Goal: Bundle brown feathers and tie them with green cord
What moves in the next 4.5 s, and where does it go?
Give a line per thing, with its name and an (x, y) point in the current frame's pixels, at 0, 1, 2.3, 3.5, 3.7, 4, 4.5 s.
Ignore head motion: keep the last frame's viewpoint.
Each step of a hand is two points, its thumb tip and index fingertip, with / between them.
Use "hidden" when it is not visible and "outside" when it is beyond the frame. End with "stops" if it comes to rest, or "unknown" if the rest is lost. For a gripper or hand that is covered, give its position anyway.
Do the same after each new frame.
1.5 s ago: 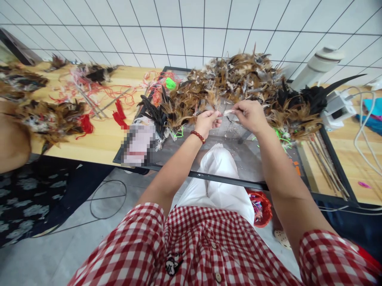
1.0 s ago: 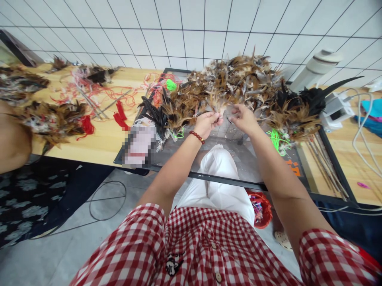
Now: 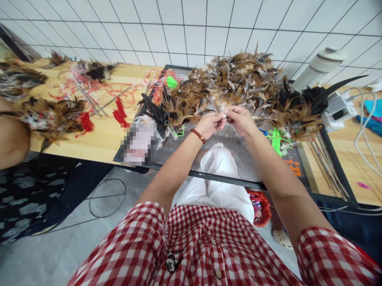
small bunch of brown feathers: (221, 107) (223, 107) (215, 103) (217, 105) (217, 105) (218, 105) (226, 107)
left hand: (227, 113)/(224, 117) (228, 115)/(226, 119) (220, 108)/(219, 114) (224, 110)/(222, 116) (226, 111)/(223, 117) (227, 112)/(224, 119) (232, 117)/(228, 123)

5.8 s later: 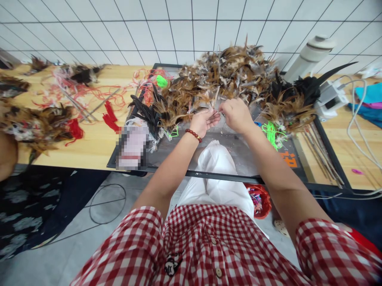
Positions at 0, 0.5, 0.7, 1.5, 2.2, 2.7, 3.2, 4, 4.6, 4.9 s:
small bunch of brown feathers: (212, 102) (217, 106) (215, 105) (204, 100) (200, 92) (205, 94) (211, 98) (204, 97) (216, 99) (205, 97)
left hand: (217, 107)/(217, 112) (225, 114)/(220, 120) (223, 115)/(219, 121) (210, 109)/(210, 112) (206, 99)/(207, 102) (211, 103)/(212, 105) (218, 109)/(217, 113) (210, 105)/(212, 107) (219, 109)/(219, 112) (210, 106)/(212, 107)
right hand: (222, 111)/(218, 112) (220, 115)/(218, 115) (224, 113)/(221, 113) (223, 90)/(220, 91) (220, 106)/(217, 106) (219, 101)/(216, 106) (219, 102)/(218, 106) (225, 106)/(220, 108) (222, 104)/(218, 105) (230, 97)/(227, 99)

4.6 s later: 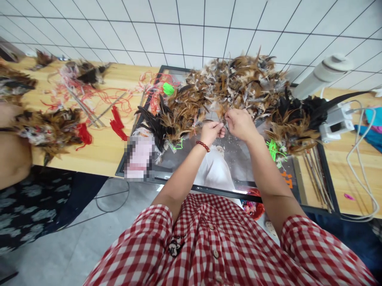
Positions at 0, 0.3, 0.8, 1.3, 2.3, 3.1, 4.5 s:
small bunch of brown feathers: (222, 114) (211, 111) (216, 111) (217, 110) (219, 112) (214, 111) (215, 111)
left hand: (223, 124)/(223, 128) (215, 120)/(217, 122) (219, 121)/(220, 125) (220, 122)/(221, 125) (223, 121)/(223, 124) (222, 118)/(221, 123) (218, 121)/(220, 124)
right hand: (227, 119)/(223, 119) (236, 113)/(232, 114) (226, 122)/(224, 122) (236, 112)/(236, 113) (221, 128)/(223, 111) (229, 127)/(228, 127) (246, 113)/(243, 112)

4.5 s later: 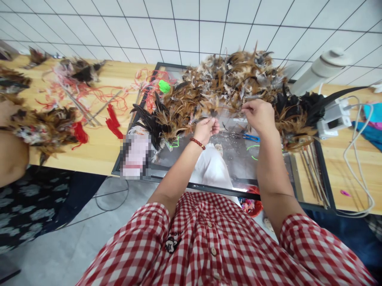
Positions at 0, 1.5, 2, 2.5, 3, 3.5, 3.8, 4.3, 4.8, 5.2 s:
small bunch of brown feathers: (211, 109) (225, 113) (211, 110) (220, 123) (216, 121) (215, 125) (218, 134) (218, 131) (212, 130) (214, 127)
left hand: (215, 119)/(217, 121) (226, 124)/(226, 129) (218, 119)/(219, 121) (221, 127)/(219, 133) (219, 117)/(218, 116) (217, 113)/(217, 117) (230, 121)/(224, 127) (225, 118)/(222, 124) (217, 112)/(215, 119) (215, 114)/(215, 115)
right hand: (243, 110)/(240, 110) (216, 122)/(224, 122) (215, 123)/(216, 98) (220, 127)/(212, 126) (213, 115)/(220, 122) (219, 126)/(223, 128) (222, 121)/(218, 120) (221, 112)/(225, 117) (239, 128)/(240, 128) (212, 119)/(217, 122)

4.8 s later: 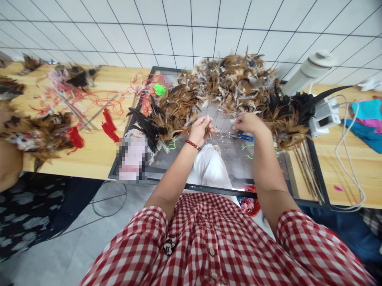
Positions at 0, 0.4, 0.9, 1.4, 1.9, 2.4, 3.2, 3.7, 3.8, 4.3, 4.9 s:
left hand: (213, 113)/(211, 121) (210, 115)/(210, 117) (210, 116)/(210, 117) (216, 116)/(215, 123) (225, 123)/(221, 129) (220, 118)/(217, 125) (214, 114)/(212, 121) (212, 116)/(210, 117) (212, 116)/(210, 117) (213, 114)/(211, 121) (221, 119)/(218, 127)
right hand: (235, 128)/(236, 128) (208, 120)/(212, 123) (209, 124)/(211, 127) (211, 120)/(216, 121) (218, 124)/(217, 123) (229, 109)/(233, 111) (240, 120)/(235, 119) (214, 124)/(208, 126) (214, 123)/(208, 125) (211, 120)/(209, 119) (215, 121)/(214, 121)

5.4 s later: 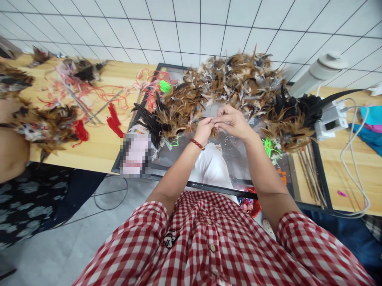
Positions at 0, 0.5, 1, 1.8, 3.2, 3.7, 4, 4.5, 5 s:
small bunch of brown feathers: (215, 130) (212, 130) (212, 130) (216, 126) (214, 129) (210, 126) (206, 127) (213, 124) (212, 125)
left hand: (220, 119)/(218, 123) (215, 114)/(214, 121) (215, 114)/(215, 120) (216, 112)/(216, 118) (221, 115)/(218, 124) (215, 108)/(214, 116) (208, 107)/(209, 114) (216, 112)/(215, 118) (213, 113)/(212, 120)
right hand: (213, 124)/(212, 123) (241, 115)/(236, 112) (241, 121)/(236, 118) (222, 117)/(228, 119) (216, 113)/(219, 115) (217, 125)/(221, 125) (224, 142)/(222, 141) (212, 121)/(219, 122) (214, 119)/(213, 120)

